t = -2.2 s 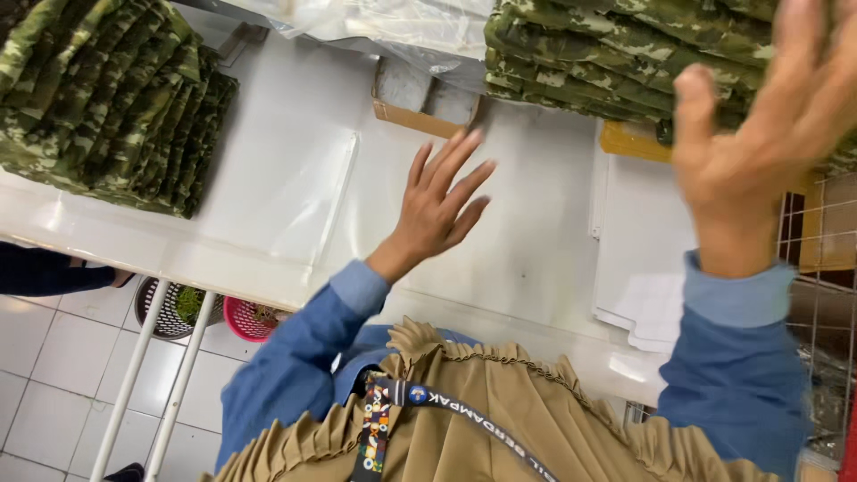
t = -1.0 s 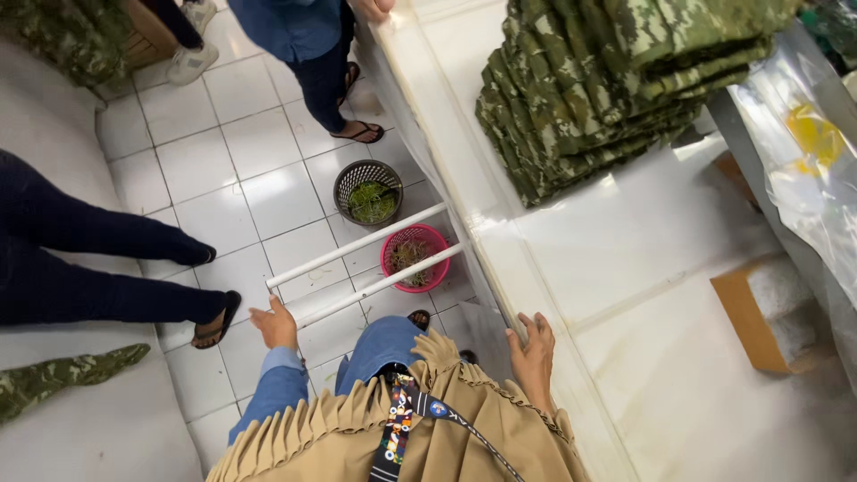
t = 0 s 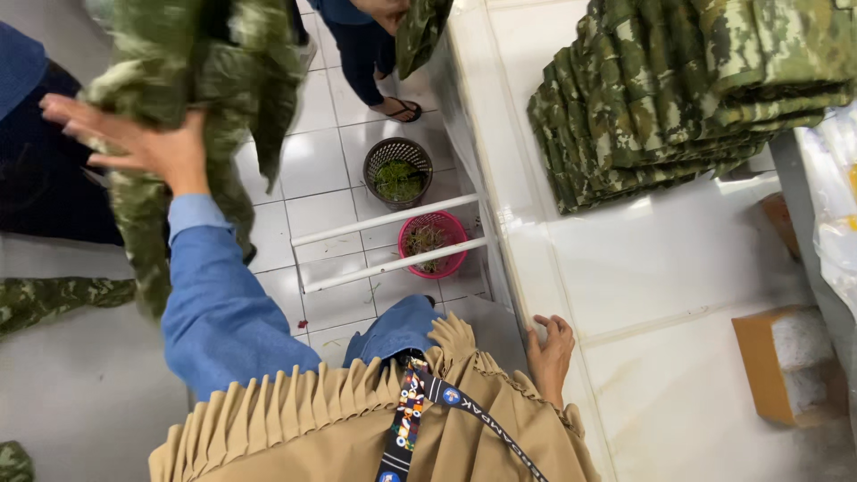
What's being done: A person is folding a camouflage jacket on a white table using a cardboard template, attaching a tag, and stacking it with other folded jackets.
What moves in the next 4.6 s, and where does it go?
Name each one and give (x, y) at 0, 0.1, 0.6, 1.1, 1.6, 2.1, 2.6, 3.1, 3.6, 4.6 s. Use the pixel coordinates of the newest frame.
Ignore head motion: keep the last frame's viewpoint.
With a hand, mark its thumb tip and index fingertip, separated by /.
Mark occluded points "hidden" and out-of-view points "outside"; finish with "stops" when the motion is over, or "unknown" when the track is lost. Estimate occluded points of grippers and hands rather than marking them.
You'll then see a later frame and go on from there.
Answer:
camouflage jacket with green tag: (201, 87) (296, 134) (383, 238) (400, 227) (396, 253) (405, 257) (643, 373) (650, 345) (637, 312) (645, 322)
camouflage jacket with green tag: hidden hidden hidden hidden (176, 205) (138, 440) (440, 287) (561, 225) (561, 225) hidden
left hand: (212, 106)/(91, 79) (274, 118)/(219, 74) (456, 257)/(459, 237) (405, 253)/(403, 250) (341, 224)/(346, 212) (312, 363)/(334, 328) (798, 418)/(804, 375) (613, 284)/(615, 264) (627, 265)/(634, 246) (650, 320)/(666, 316)
right hand: (530, 334)/(537, 325) (533, 330)/(540, 324) (439, 289)/(488, 251) (449, 256)/(464, 268) (481, 270)/(479, 288) (478, 294)/(500, 289) (630, 431)/(612, 414) (705, 459)/(697, 478) (660, 347)/(692, 334) (659, 348)/(651, 351)

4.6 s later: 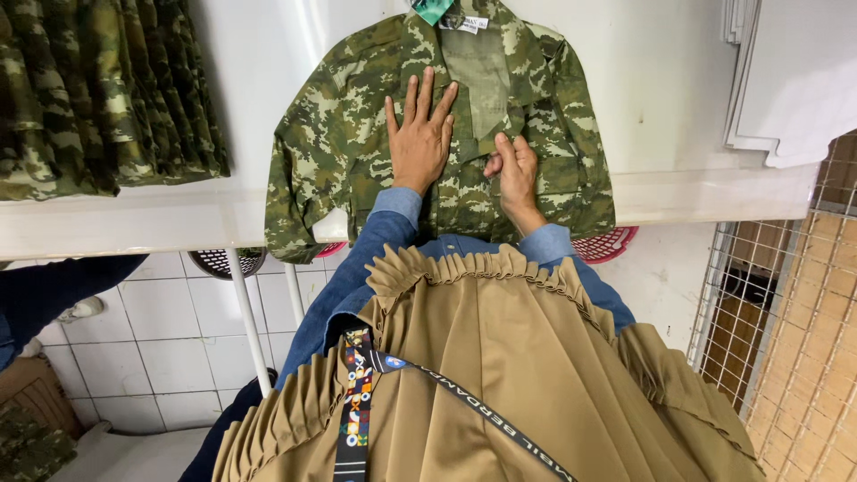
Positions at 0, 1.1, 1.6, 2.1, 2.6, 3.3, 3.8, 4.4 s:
camouflage jacket with green tag: (449, 141) (458, 123) (464, 146) (472, 174) (470, 172) (480, 175) (494, 166) (488, 154)
left hand: (451, 120)/(455, 85) (454, 156)/(451, 121) (451, 158)/(451, 125) (468, 166)/(452, 129) (487, 188)/(465, 150) (479, 170)/(459, 135) (472, 163)/(452, 126) (457, 154)/(439, 114)
right hand: (499, 139)/(498, 155) (495, 61)/(508, 81) (482, 170)/(486, 192) (517, 163)/(528, 186) (498, 197)/(522, 197) (631, 207)/(636, 217) (694, 181)/(684, 178) (635, 186)/(664, 172)

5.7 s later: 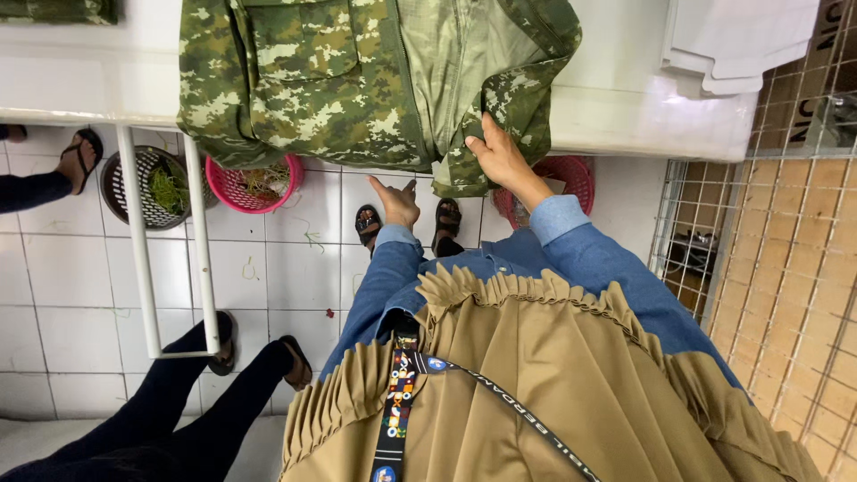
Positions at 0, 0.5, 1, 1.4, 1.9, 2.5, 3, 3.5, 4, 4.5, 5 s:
camouflage jacket with green tag: (395, 67) (389, 76) (390, 99) (391, 130) (399, 136) (394, 133) (390, 111) (389, 101) stops
left hand: (360, 169)/(387, 188) (379, 176)/(402, 197) (399, 209)/(391, 199) (414, 223)/(394, 206) (417, 221)/(411, 204) (426, 190)/(415, 193) (435, 202)/(440, 204) (394, 192)/(403, 170) (460, 137)/(457, 130) (446, 149)/(443, 127) (443, 174)/(439, 186)
right hand: (466, 143)/(482, 115) (455, 152)/(467, 110) (461, 166)/(474, 163) (434, 205)/(446, 204) (428, 203)/(427, 197) (431, 210)/(449, 209) (473, 150)/(496, 118) (456, 118)/(460, 85) (459, 107)/(491, 124) (458, 106)/(486, 123) (477, 74)/(476, 93)

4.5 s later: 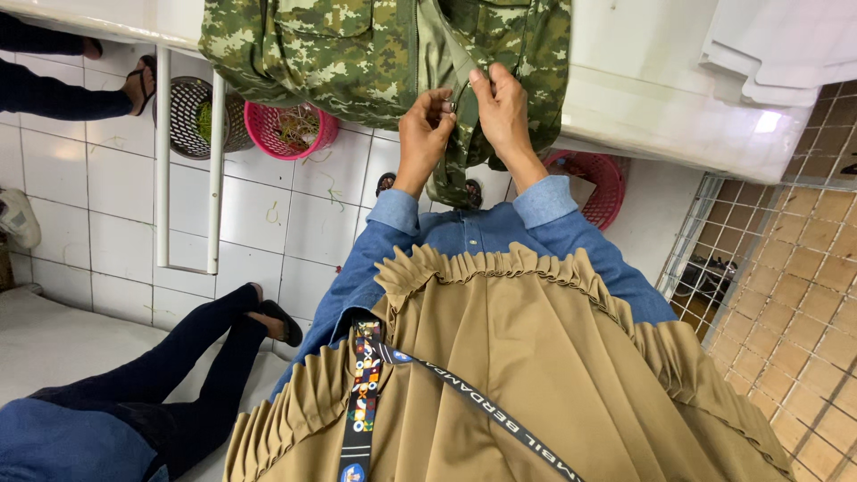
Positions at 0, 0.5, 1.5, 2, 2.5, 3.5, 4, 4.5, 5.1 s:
camouflage jacket with green tag: (402, 54) (408, 54) (414, 65) (411, 66) outside (417, 67) (429, 90) (426, 90) (412, 74)
left hand: (454, 115)/(455, 92) (451, 142)/(444, 154) (457, 142)/(452, 154) (406, 150)/(403, 149) (371, 120)/(394, 149) (388, 163)/(386, 160) (435, 182)/(432, 168) (448, 160)/(445, 155) (435, 140)/(423, 143)
right hand: (472, 70)/(497, 93) (494, 38)/(491, 59) (455, 122)/(450, 124) (458, 140)/(461, 130) (462, 154)/(478, 147) (450, 161)/(468, 164) (429, 167)/(454, 169) (449, 172)/(472, 174) (458, 162)/(483, 163)

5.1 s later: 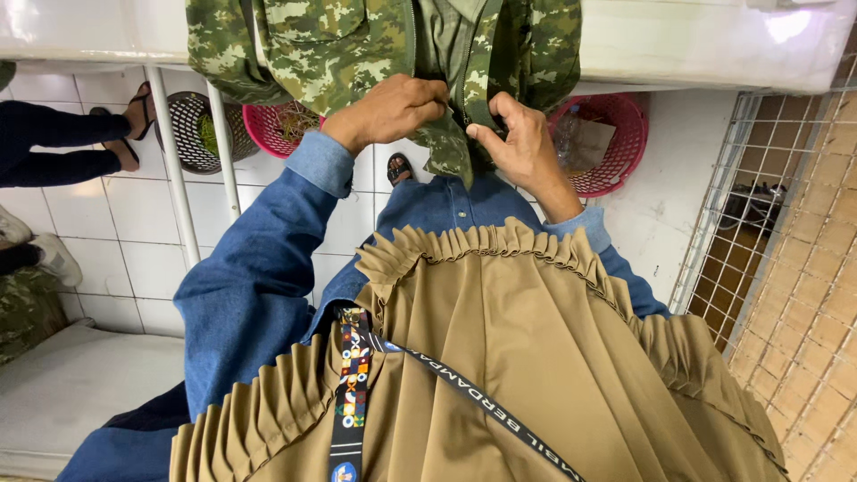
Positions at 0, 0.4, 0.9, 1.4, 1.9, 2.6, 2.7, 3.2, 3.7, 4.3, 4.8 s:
camouflage jacket with green tag: (408, 47) (402, 47) (396, 49) (402, 54) (403, 60) (399, 59) (397, 63) (413, 79) (444, 103) (448, 101) (436, 94)
left hand: (444, 114)/(432, 119) (447, 130)/(428, 126) (446, 128)/(425, 120) (440, 123)/(424, 125) (444, 143)/(426, 140) (437, 140)/(435, 136) (438, 137)/(431, 135) (452, 148)/(408, 125) (433, 189)/(431, 196) (425, 202)/(428, 209) (405, 216)/(416, 222)
right hand: (471, 133)/(498, 130) (463, 139)/(485, 133) (459, 134)/(482, 132) (460, 136)/(476, 135) (456, 131)/(476, 130) (454, 119)/(467, 121) (458, 117)/(466, 116) (451, 115)/(466, 95) (467, 152)/(503, 86) (437, 173)/(447, 168) (458, 98)/(449, 108)

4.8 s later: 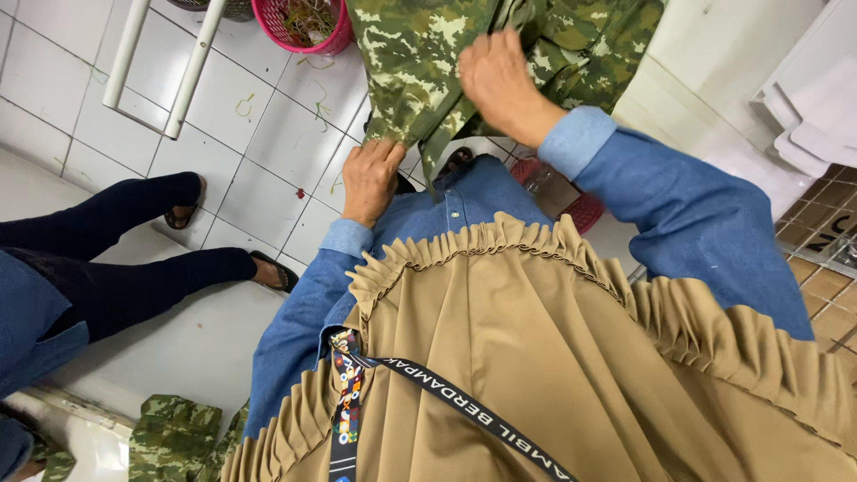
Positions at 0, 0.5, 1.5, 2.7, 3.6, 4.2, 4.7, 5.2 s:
camouflage jacket with green tag: (482, 54) (476, 22) outside outside outside outside outside outside
left hand: (387, 155)/(396, 166) (388, 174)/(401, 168) (497, 45)/(490, 46) outside outside outside unknown
right hand: (499, 71)/(484, 76) outside outside outside (697, 60)/outside outside unknown

